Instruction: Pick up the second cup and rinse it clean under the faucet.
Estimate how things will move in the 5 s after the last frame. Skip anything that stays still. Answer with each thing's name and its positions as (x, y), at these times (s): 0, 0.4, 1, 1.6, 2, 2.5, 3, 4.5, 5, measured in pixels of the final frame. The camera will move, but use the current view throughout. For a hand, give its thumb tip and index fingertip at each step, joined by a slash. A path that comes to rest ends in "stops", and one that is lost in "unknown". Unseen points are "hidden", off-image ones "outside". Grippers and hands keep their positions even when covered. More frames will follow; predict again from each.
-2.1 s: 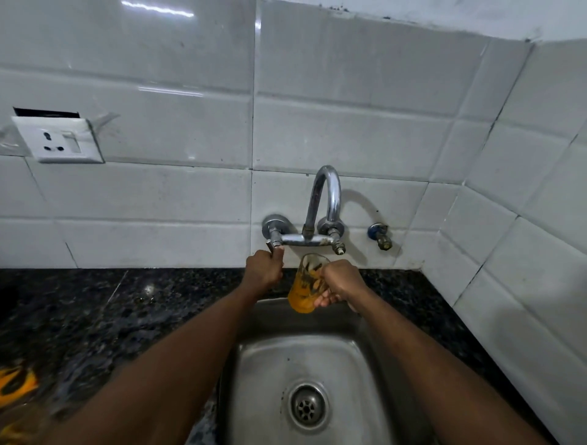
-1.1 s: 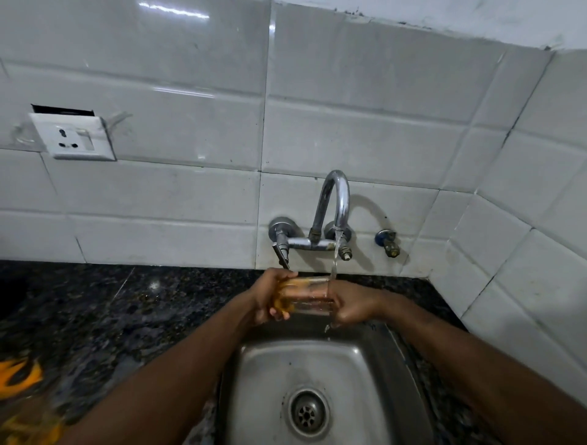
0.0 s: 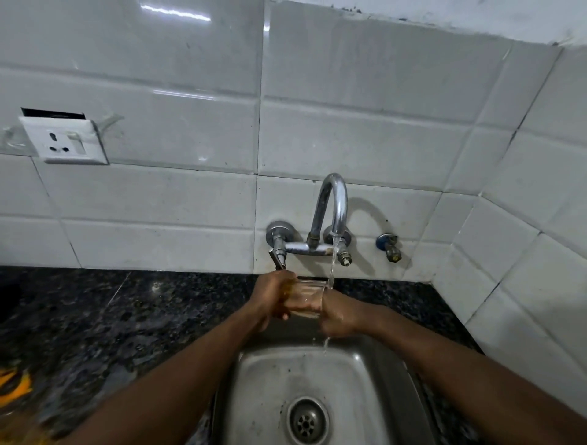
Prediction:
left hand: (292, 275)/(297, 285) (289, 277)/(294, 289) (298, 273)/(302, 287) (297, 272)/(298, 289) (291, 268)/(297, 284) (290, 278)/(292, 295) (297, 269)/(299, 284) (301, 263)/(295, 265) (296, 262)/(297, 275)
right hand: (314, 322)/(277, 305) (310, 321)/(279, 305) (303, 324)/(285, 311) (311, 324)/(282, 301) (312, 324)/(278, 304) (305, 324)/(277, 309) (311, 321)/(280, 300) (314, 276)/(305, 285) (317, 269)/(307, 287)

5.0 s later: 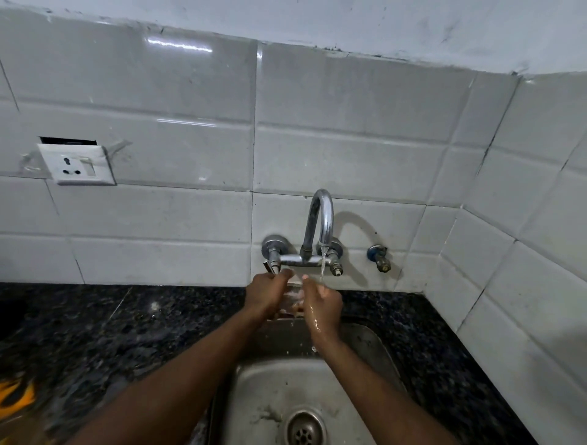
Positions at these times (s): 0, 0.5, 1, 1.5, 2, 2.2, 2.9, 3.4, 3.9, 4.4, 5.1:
clear drinking glass: (293, 297) (298, 290) (297, 291) (315, 292) (310, 301) (301, 302) (311, 295) (311, 300) (312, 294) (318, 288) (307, 287)
left hand: (289, 272)/(290, 284) (288, 269)/(292, 281) (286, 270)/(293, 285) (280, 293)/(288, 311) (309, 257)/(301, 274) (297, 257)/(284, 265) (316, 268)/(311, 280) (304, 261)/(307, 283) (313, 271)/(309, 286) (288, 262)/(312, 293) (290, 266)/(297, 278)
right hand: (308, 278)/(299, 294) (313, 262)/(305, 283) (308, 260)/(305, 282) (305, 263)/(315, 276) (321, 289)/(302, 294) (294, 324)/(297, 288) (303, 320)/(306, 293) (309, 321)/(309, 280) (305, 326)/(303, 287) (298, 288)/(322, 255) (313, 259)/(314, 266)

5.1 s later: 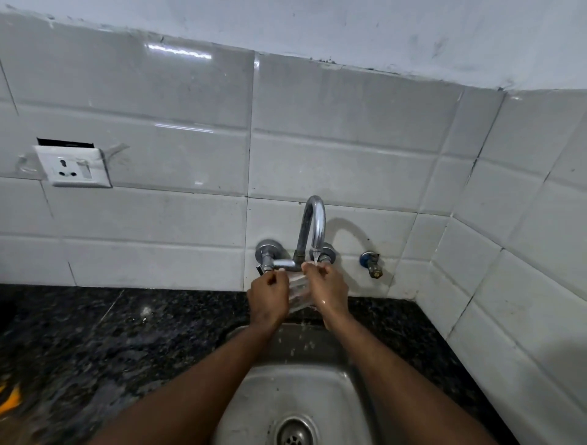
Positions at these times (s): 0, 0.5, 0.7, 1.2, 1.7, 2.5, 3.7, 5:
clear drinking glass: (299, 291) (299, 292) (296, 293) (303, 289) (305, 288) (309, 301) (293, 302) (290, 318)
left hand: (282, 270)/(289, 282) (297, 268)/(300, 270) (280, 267)/(284, 281) (303, 265)/(302, 269) (300, 244)/(300, 272) (279, 304)/(285, 316) (294, 273)/(294, 283) (275, 298)/(278, 308)
right hand: (306, 263)/(306, 270) (303, 320)/(299, 289) (301, 305)/(295, 264) (293, 309)/(294, 278) (288, 316)/(295, 260) (291, 305)/(314, 282) (301, 327)/(283, 296) (296, 324)/(273, 324)

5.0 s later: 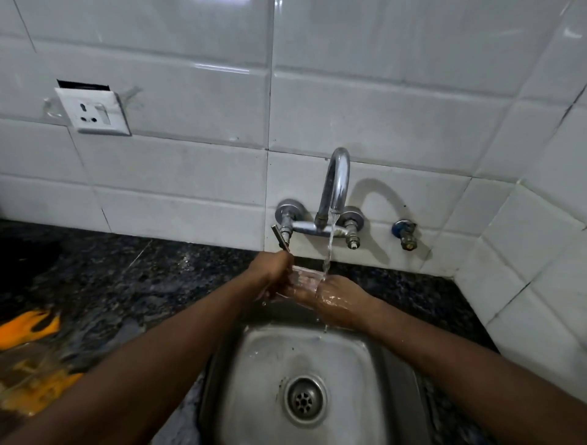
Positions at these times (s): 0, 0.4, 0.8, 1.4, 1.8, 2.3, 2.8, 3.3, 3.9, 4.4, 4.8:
clear drinking glass: (303, 284) (305, 283) (296, 284) (297, 278) (304, 281) (299, 281) (317, 287) (307, 281) (298, 282) (320, 285) (320, 270)
left hand: (289, 261)/(292, 272) (287, 256)/(291, 271) (289, 259)/(288, 274) (284, 248)/(284, 264) (283, 253)/(282, 268) (285, 252)/(296, 268) (273, 286)/(279, 297) (295, 255)/(312, 272) (294, 243)/(288, 265) (271, 246)/(267, 256) (279, 223)/(277, 232)
right hand: (307, 291)/(283, 288) (315, 288)/(291, 284) (306, 290)/(288, 287) (296, 317)/(269, 271) (308, 298)/(282, 283) (299, 259)/(294, 270) (299, 289)/(316, 287) (299, 266)/(301, 278) (312, 264)/(298, 275) (304, 270)/(318, 250) (305, 256)/(319, 235)

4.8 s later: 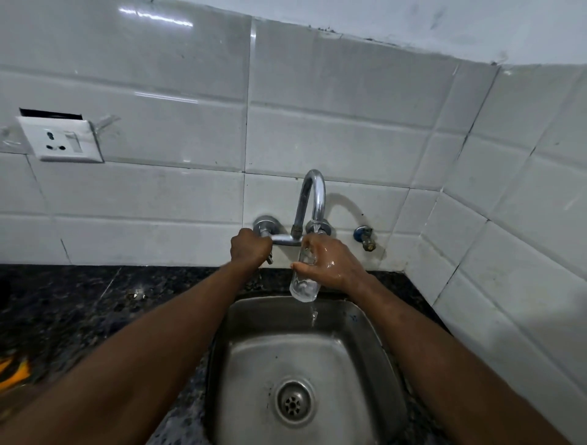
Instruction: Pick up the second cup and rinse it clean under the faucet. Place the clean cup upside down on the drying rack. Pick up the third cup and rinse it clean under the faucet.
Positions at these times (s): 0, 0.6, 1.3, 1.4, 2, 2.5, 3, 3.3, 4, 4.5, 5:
clear drinking glass: (307, 273) (303, 260) (274, 287) (267, 283) (194, 270) (45, 264) outside outside outside outside outside
left hand: (264, 237)/(262, 245) (263, 244)/(250, 254) (286, 262)/(277, 256) (273, 247)/(264, 249) (152, 277)/(150, 281) outside outside outside outside outside outside
right hand: (294, 263)/(302, 244) (294, 258)/(306, 237) (256, 302)/(270, 273) (248, 301)/(267, 267) (172, 286)/(202, 253) (11, 286)/(53, 261) outside outside outside outside outside

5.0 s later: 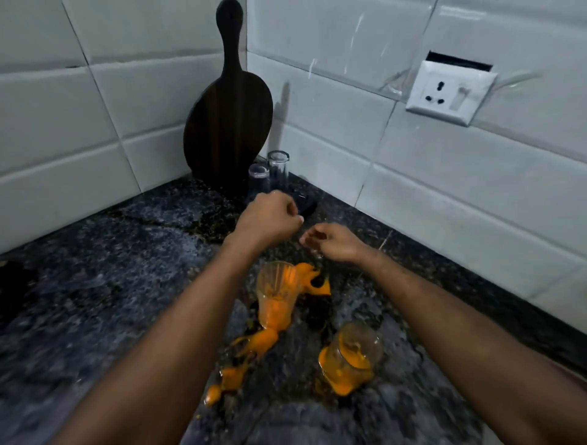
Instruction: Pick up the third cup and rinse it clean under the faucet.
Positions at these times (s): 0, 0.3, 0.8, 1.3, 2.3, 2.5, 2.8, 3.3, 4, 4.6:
clear drinking glass with orange residue: (351, 356) (351, 356) (372, 361) (568, 398) outside outside outside outside outside outside
left hand: (302, 218)/(298, 222) (362, 291)/(350, 303) (368, 324)/(358, 346) (577, 361)/(545, 386) outside outside outside outside outside outside
right hand: (303, 240)/(303, 243) (346, 282)/(342, 290) (383, 328)/(373, 330) (581, 382)/(553, 359) outside outside outside outside outside outside

